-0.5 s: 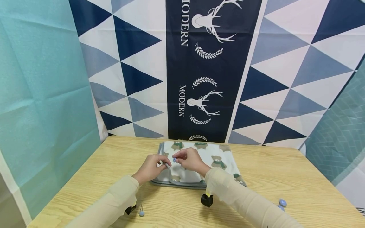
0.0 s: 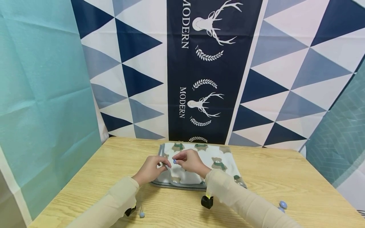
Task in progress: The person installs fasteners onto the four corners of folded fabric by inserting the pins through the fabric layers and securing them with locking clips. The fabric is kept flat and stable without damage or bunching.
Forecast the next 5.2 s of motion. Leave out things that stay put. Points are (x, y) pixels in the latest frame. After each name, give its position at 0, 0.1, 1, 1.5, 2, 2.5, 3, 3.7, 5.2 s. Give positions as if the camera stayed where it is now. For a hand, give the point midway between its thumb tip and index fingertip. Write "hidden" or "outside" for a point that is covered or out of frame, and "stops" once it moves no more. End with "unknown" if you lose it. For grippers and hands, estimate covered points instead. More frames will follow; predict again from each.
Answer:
left hand: (175, 168) (175, 168) (175, 168) (176, 168) (175, 168) (175, 168) (175, 168) (175, 167) (162, 192)

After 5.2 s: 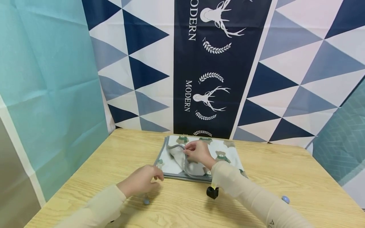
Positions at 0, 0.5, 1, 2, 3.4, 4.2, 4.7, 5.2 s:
fastener pin with blue head: (147, 201) (147, 201) (149, 201) (152, 199) (156, 182) (157, 173) (160, 163) (165, 156)
left hand: (166, 184) (154, 207) (153, 206) (156, 200) (164, 183) (164, 175) (167, 164) (172, 156)
right hand: (190, 151) (202, 144) (213, 142) (217, 144) (174, 173) (175, 166) (181, 154) (185, 151)

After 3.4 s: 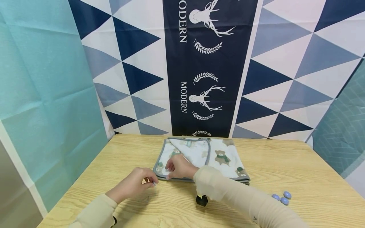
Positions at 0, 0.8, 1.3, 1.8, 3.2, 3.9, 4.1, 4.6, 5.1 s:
fastener pin with blue head: (153, 184) (154, 175) (158, 165) (162, 158) hidden hidden hidden hidden hidden
left hand: (162, 185) (162, 177) (165, 166) (170, 157) (176, 150) (178, 156) stops
right hand: (172, 174) (174, 168) (179, 155) (182, 152) (181, 155) (195, 158) (205, 159) (233, 159) (262, 181)

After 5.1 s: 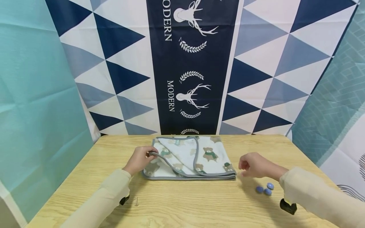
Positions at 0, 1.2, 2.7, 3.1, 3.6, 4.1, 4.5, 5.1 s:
round blue locking clip: (259, 189) (249, 180) (194, 160) (179, 156) (171, 152) (168, 153) (166, 151) (165, 151)
right hand: (247, 174) (256, 179) (200, 161) (186, 156) (178, 152) (174, 153) stops

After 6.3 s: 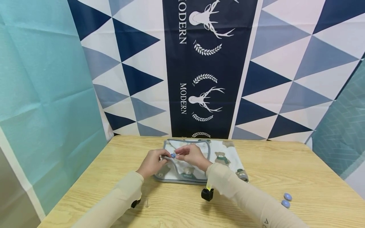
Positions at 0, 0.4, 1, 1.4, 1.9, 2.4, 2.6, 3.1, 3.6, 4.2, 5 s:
round blue locking clip: (173, 155) (170, 158) (186, 151) (197, 146) stops
fastener pin with clear head: (147, 203) (147, 203) (147, 203) hidden hidden hidden hidden hidden hidden hidden (159, 183)
left hand: (176, 160) (174, 161) (163, 168) (157, 199) (153, 202) (151, 202) (151, 204) (153, 206) (153, 204) (156, 193) (165, 185)
right hand: (181, 155) (178, 163) (182, 160) (188, 156) (200, 151) (206, 147) (208, 145) (211, 145) (202, 143) (175, 168) (175, 174)

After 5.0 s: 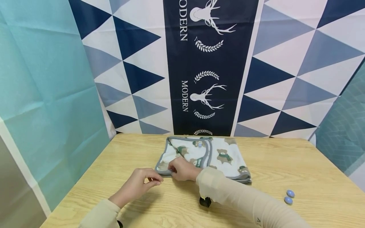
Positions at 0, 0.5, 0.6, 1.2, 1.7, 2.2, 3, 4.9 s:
fastener pin with clear head: (161, 181) (162, 173) (163, 170) (168, 154) (170, 150) hidden hidden hidden
left hand: (168, 182) (169, 174) (170, 171) (174, 155) (176, 151) (178, 148) (177, 154) (174, 159)
right hand: (177, 172) (179, 160) (180, 157) (186, 149) (184, 151) (183, 153) (183, 157) unknown

